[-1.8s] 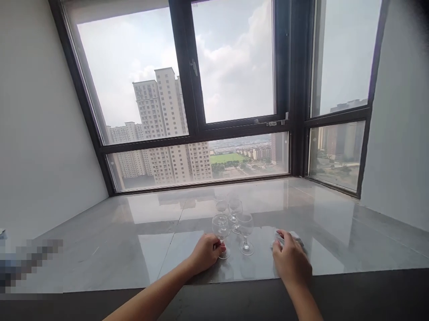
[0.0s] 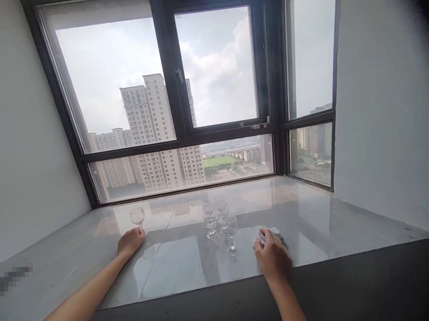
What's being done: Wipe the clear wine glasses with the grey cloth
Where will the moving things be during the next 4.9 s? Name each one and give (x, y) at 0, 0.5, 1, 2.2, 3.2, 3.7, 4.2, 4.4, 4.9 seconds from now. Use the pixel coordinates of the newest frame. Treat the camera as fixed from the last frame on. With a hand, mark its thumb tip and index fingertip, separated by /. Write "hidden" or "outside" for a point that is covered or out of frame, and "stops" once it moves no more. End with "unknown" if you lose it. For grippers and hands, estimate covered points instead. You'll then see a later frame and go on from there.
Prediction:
clear wine glass: (231, 235) (231, 235) (232, 232) (147, 234) (128, 231) stops
clear wine glass: (210, 221) (210, 221) (210, 221) (210, 221) (210, 221) (210, 221) (210, 220) (200, 224) (134, 249)
left hand: (144, 230)/(141, 238) (175, 235)/(167, 246) (233, 245)/(228, 240) (153, 245)/(150, 249) (126, 242)/(122, 252) (192, 250)/(193, 255) (214, 229)/(210, 235) (205, 236)/(201, 241) (144, 259)/(138, 266)

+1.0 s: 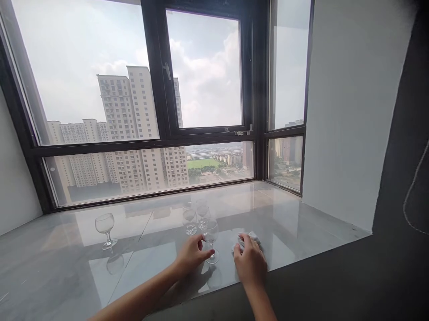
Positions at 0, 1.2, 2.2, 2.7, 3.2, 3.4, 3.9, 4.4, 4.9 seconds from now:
clear wine glass: (211, 240) (114, 247) (88, 244) stops
clear wine glass: (190, 223) (190, 223) (190, 223) (190, 223) (189, 227) (178, 232) (94, 267) (57, 269) (59, 269)
left hand: (212, 253)/(207, 248) (121, 259)/(116, 264) (85, 258)/(78, 271) (167, 262)/(168, 267) (193, 237)/(188, 243) (183, 244)/(179, 250) (106, 277)/(99, 287) (70, 277)/(59, 288) (69, 282)/(64, 291)

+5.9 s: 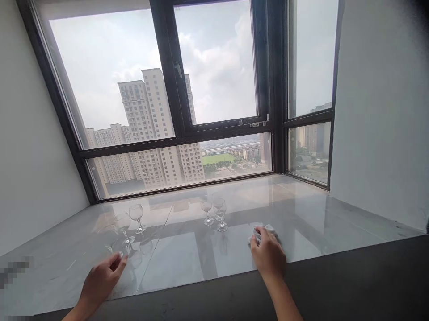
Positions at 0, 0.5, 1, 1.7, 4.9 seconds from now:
clear wine glass: (207, 210) (207, 210) (207, 209) (203, 208) (149, 218)
left hand: (127, 256)/(116, 270) (205, 220)/(208, 220) (208, 226)/(209, 215) (208, 222)/(211, 215) (173, 213)/(169, 209)

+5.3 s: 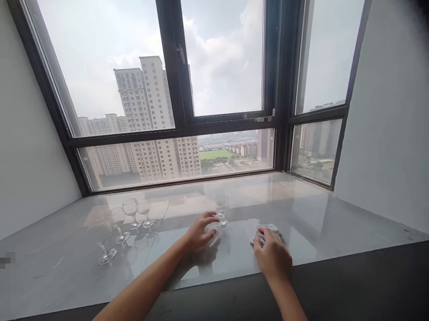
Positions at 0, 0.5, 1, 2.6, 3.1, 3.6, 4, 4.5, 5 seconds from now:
clear wine glass: (223, 212) (221, 216) (221, 216) (139, 250) (137, 246) (137, 248) (138, 242) (137, 240) (135, 238)
left hand: (214, 230)/(221, 222) (223, 235)/(227, 224) (225, 233)/(229, 224) (147, 262)/(148, 248) (145, 260)/(146, 246) (144, 260)/(144, 246) (144, 257)/(144, 246) (144, 255)/(144, 247) (143, 254)/(142, 258)

